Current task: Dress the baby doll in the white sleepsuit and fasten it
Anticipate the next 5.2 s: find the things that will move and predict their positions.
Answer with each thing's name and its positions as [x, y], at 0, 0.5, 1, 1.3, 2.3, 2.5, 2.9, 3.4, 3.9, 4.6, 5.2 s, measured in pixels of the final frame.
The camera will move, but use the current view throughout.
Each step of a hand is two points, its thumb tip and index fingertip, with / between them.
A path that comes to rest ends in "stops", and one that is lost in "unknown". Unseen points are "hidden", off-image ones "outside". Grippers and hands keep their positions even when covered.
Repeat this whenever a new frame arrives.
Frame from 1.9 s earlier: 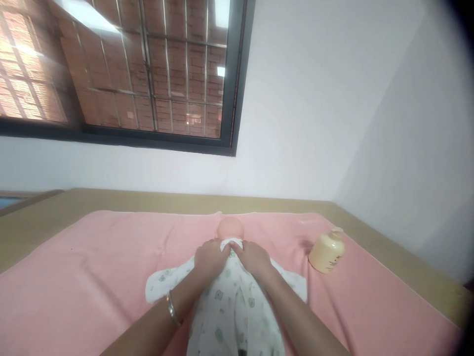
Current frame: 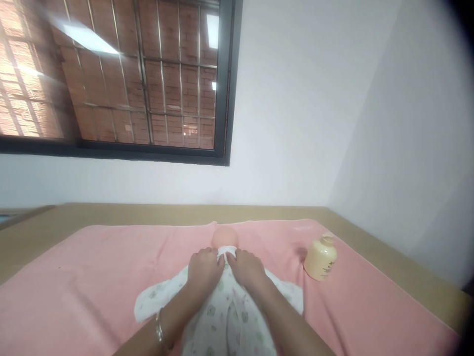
right hand: [229, 253]/[235, 260] [232, 253]/[236, 264] [236, 256]/[236, 265] [236, 259]/[236, 265] [233, 254]/[236, 265] [233, 256]/[236, 265] [234, 254]/[236, 266] stops

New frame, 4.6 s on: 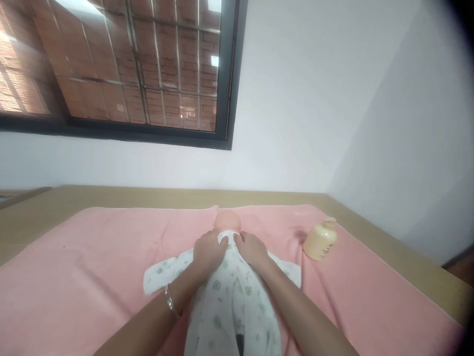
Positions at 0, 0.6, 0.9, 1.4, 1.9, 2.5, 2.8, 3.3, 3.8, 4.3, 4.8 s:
right hand: [237, 233]/[239, 243] [237, 233]/[239, 243] [237, 233]/[238, 243] [228, 239]/[235, 244] [231, 238]/[236, 245] [229, 237]/[235, 243] [226, 240]/[233, 243] [228, 238]/[234, 241] [229, 237]/[235, 242] [232, 235]/[236, 241] [234, 238]/[236, 242]

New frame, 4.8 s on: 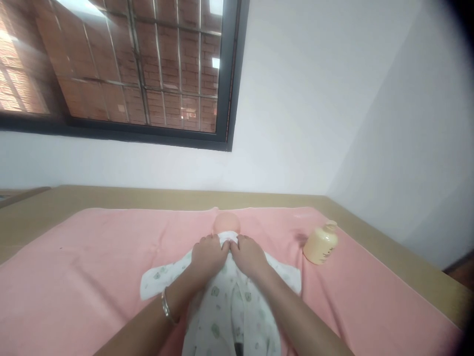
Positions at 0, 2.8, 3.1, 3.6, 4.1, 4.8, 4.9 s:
baby doll in white leaf-print sleepsuit: [229, 284] [226, 282] [225, 282] [225, 281] [225, 281] [258, 277] [261, 275]
left hand: [226, 241]/[219, 247] [288, 350]/[293, 336] [289, 350]/[293, 331] [290, 350]/[295, 334] [287, 346]/[291, 331] [293, 289]/[302, 295] [303, 280]/[310, 285]
right hand: [233, 240]/[236, 245] [222, 264]/[214, 242] [223, 262]/[216, 239] [222, 262]/[216, 237] [221, 264]/[214, 245] [255, 251]/[241, 237] [295, 216]/[283, 202]

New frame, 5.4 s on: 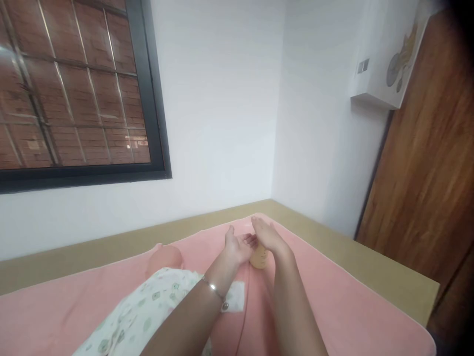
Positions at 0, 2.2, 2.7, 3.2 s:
right hand: [253, 219]/[250, 218] outside outside/[117, 312] [186, 254]/[199, 221]

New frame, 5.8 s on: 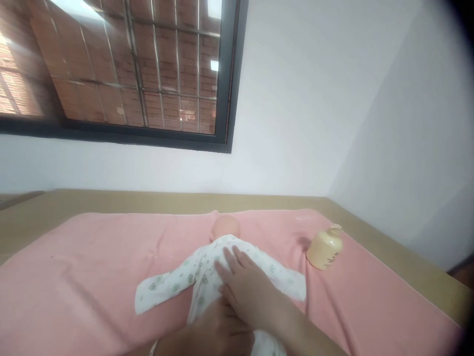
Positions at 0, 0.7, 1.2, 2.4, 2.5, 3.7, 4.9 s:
baby doll in white leaf-print sleepsuit: [221, 284] [226, 284] [225, 283] [223, 273] [227, 274] [231, 287] [229, 292]
left hand: [251, 340]/[242, 351] [250, 343]/outside [251, 345]/[241, 355] [235, 313]/[244, 302] [230, 296]/[237, 281] [220, 250]/[221, 254] [222, 244]/[218, 255]
right hand: [223, 281]/[215, 260] [226, 263]/[221, 245] [227, 261]/[231, 240] [242, 244]/[238, 238] [239, 245]/[235, 244] [234, 244]/[236, 255] [231, 248]/[236, 259]

